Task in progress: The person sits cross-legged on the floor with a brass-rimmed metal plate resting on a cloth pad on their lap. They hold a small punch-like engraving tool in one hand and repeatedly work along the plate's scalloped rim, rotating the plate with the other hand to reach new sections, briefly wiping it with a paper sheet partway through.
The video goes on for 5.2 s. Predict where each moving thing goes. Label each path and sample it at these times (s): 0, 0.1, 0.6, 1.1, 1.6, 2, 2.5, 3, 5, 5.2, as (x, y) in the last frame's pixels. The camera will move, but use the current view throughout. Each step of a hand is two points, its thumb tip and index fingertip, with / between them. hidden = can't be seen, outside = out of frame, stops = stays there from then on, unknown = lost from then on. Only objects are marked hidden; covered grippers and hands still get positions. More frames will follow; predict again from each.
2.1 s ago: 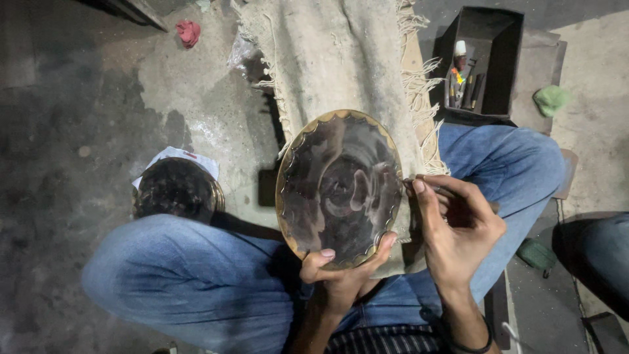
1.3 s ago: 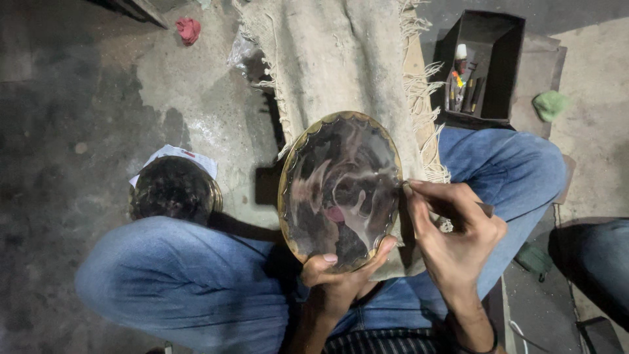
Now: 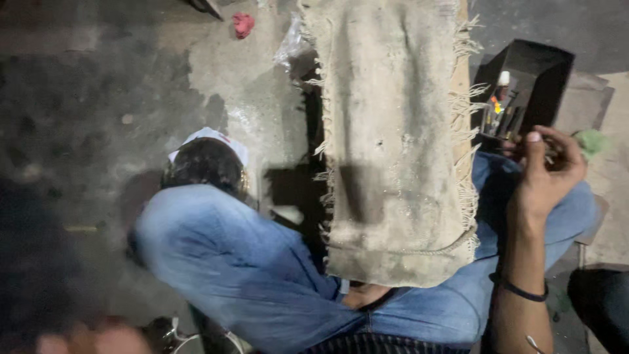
dark brass-rimmed metal plate: (22, 258) (4, 289) (128, 289) (126, 274) (148, 279) stops
dark brass-rimmed metal plate: (204, 167) (204, 167) (204, 167) (204, 167) (204, 167) (204, 167) (189, 182) (95, 231) hidden (173, 135)
torn white paper sheet: hidden hidden hidden hidden hidden hidden (158, 181) (124, 174) hidden (125, 11)
left hand: (15, 325)/(22, 291) outside/(19, 297) (123, 293)/(134, 271) (117, 294)/(121, 281) (185, 247)/(187, 242) (190, 241)/(189, 235) (144, 232)/(136, 225) (64, 234)/(56, 226) unknown
right hand: (536, 108)/(541, 106) (534, 111)/(537, 109) (531, 123)/(532, 119) (529, 124)/(531, 122) (532, 128)/(535, 125) (524, 127)/(527, 123) (525, 129)/(526, 126) (522, 129)/(525, 127) (528, 126)/(526, 117) (545, 142)/(528, 128)

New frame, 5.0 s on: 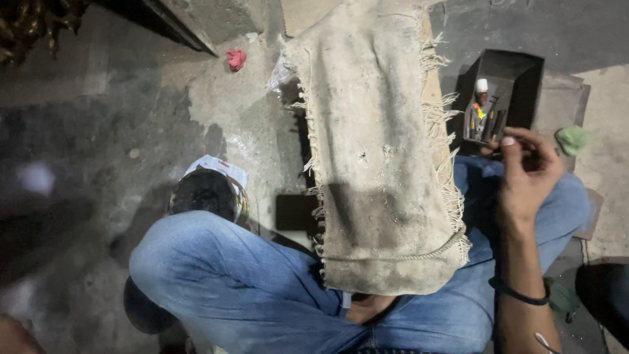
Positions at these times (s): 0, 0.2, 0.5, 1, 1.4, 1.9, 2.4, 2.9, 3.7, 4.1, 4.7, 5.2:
dark brass-rimmed metal plate: hidden (170, 161) (406, 170) (406, 168) (385, 162) (368, 188) (387, 208) (391, 209) (379, 197) (382, 198) stops
slim metal engraving tool: (523, 148) (524, 153) (546, 139) (587, 112) (624, 87) (602, 120) (489, 163) (470, 155) (471, 152) (471, 154) (473, 157) (476, 156)
torn white paper sheet: hidden (125, 59) (469, 99) (467, 116) (533, 75) (507, 112) stops
right hand: (506, 127)/(503, 119) (522, 140)/(505, 129) (505, 135)/(499, 105) (488, 112)/(485, 107) (575, 75)/(578, 69) (557, 102)/(586, 86) (472, 170)/(488, 132) (448, 160)/(460, 132) (447, 156)/(458, 128) (447, 155)/(457, 138) (444, 158)/(448, 151) (447, 164)/(447, 156)

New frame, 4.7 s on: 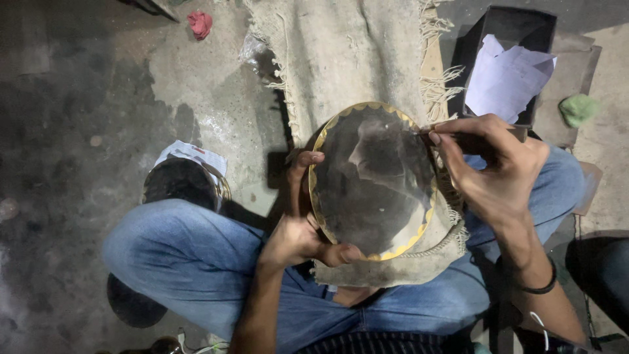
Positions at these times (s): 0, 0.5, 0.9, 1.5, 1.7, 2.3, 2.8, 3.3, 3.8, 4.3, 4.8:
dark brass-rimmed metal plate: (372, 181) (373, 181) (371, 180) (361, 192) (363, 191) (365, 191) (364, 194) (354, 202) (357, 199) stops
slim metal engraving tool: (470, 133) (473, 132) (473, 127) (465, 140) (467, 140) (466, 137) (466, 133) (461, 147) (460, 145) (460, 142) (463, 160)
left hand: (354, 258)/(313, 153) (354, 258)/(310, 159) (353, 254)/(314, 159) (354, 275)/(303, 181) (356, 277)/(304, 182) (359, 279)/(307, 190) (355, 277)/(301, 193) (334, 279)/(314, 200) (356, 281)/(300, 195) (361, 278)/(300, 197) (365, 279)/(306, 203)
right hand: (438, 134)/(443, 127) (441, 141)/(441, 133) (443, 147)/(442, 136) (429, 140)/(436, 129) (433, 139)/(439, 131) (433, 144)/(432, 139) (438, 150)/(439, 145) (434, 156)/(435, 135) (426, 154)/(428, 142) (437, 163)/(441, 159) (435, 159)/(437, 155)

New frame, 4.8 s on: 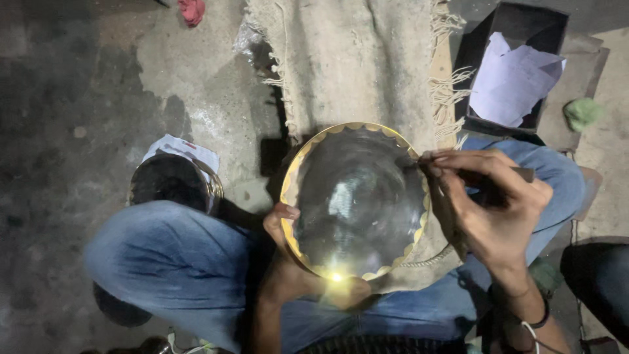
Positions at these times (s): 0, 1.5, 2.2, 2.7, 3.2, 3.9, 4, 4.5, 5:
dark brass-rimmed metal plate: (355, 201) (353, 197) (351, 195) (345, 186) (347, 186) (345, 186) (345, 186) (349, 197) (354, 192)
left hand: (362, 286)/(303, 207) (365, 282)/(297, 214) (367, 285)/(300, 213) (372, 267)/(305, 212) (370, 264)/(298, 222) (373, 266)/(296, 215) (372, 273)/(297, 211) (327, 275)/(270, 188) (358, 278)/(298, 210)
right hand: (442, 167)/(444, 162) (440, 177)/(448, 164) (434, 186)/(433, 174) (447, 174)/(450, 162) (439, 166)/(441, 161) (431, 186)/(428, 169) (431, 185)/(429, 169) (440, 171)/(444, 155) (435, 160)/(448, 148)

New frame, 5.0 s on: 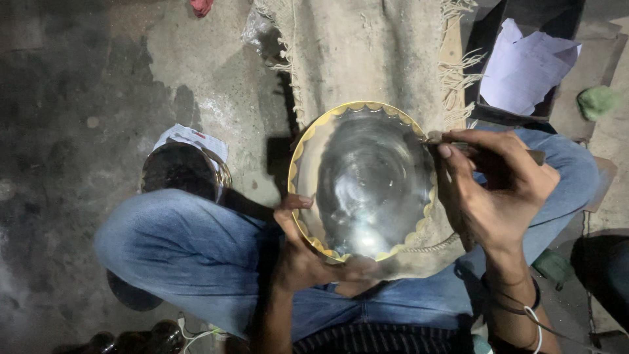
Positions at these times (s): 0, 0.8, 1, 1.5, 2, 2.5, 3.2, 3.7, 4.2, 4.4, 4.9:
slim metal engraving tool: (483, 150) (478, 145) (479, 142) (486, 164) (482, 159) (481, 156) (483, 173) (483, 172) (484, 164) (501, 172) (481, 181)
left hand: (367, 268)/(306, 201) (372, 270)/(313, 205) (370, 271)/(313, 206) (373, 269)/(308, 207) (374, 273)/(311, 207) (374, 272)/(313, 208) (371, 275)/(308, 211) (381, 272)/(311, 203) (377, 270)/(310, 209) (370, 263)/(310, 214) (382, 264)/(315, 216)
right hand: (446, 147)/(459, 134) (442, 153)/(442, 144) (442, 157)/(442, 148) (453, 161)/(458, 151) (447, 154)/(447, 142) (444, 169)/(440, 153) (451, 166)/(457, 158) (451, 167)/(451, 154) (449, 176)/(446, 163) (459, 169)/(466, 158) (449, 171)/(457, 165)

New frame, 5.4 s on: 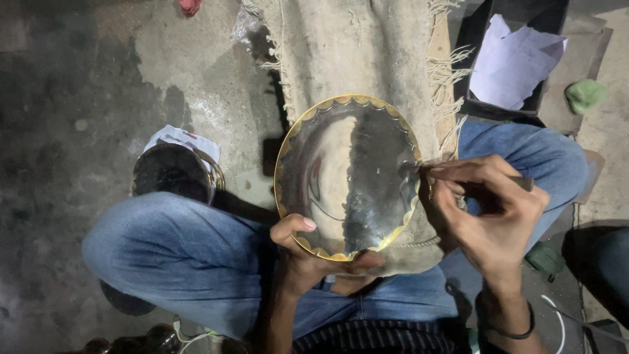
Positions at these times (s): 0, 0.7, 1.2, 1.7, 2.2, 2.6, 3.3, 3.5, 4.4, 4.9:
slim metal engraving tool: (476, 177) (474, 169) (470, 156) (470, 154) (469, 143) (479, 149) (472, 165) (474, 163) (469, 171) (470, 170)
left hand: (379, 264)/(308, 215) (348, 264)/(287, 192) (368, 286)/(295, 204) (364, 284)/(295, 208) (365, 279)/(298, 202) (367, 275)/(301, 206) (373, 278)/(328, 229) (373, 278)/(328, 217) (371, 273)/(300, 206) (375, 272)/(310, 205)
right hand: (438, 184)/(442, 175) (443, 167)/(448, 161) (436, 152)/(442, 145) (437, 146)/(439, 139) (436, 152)/(430, 141) (441, 151)/(444, 138) (441, 156)/(443, 149) (440, 164)/(438, 150) (439, 162)/(442, 153) (435, 176)/(434, 163)

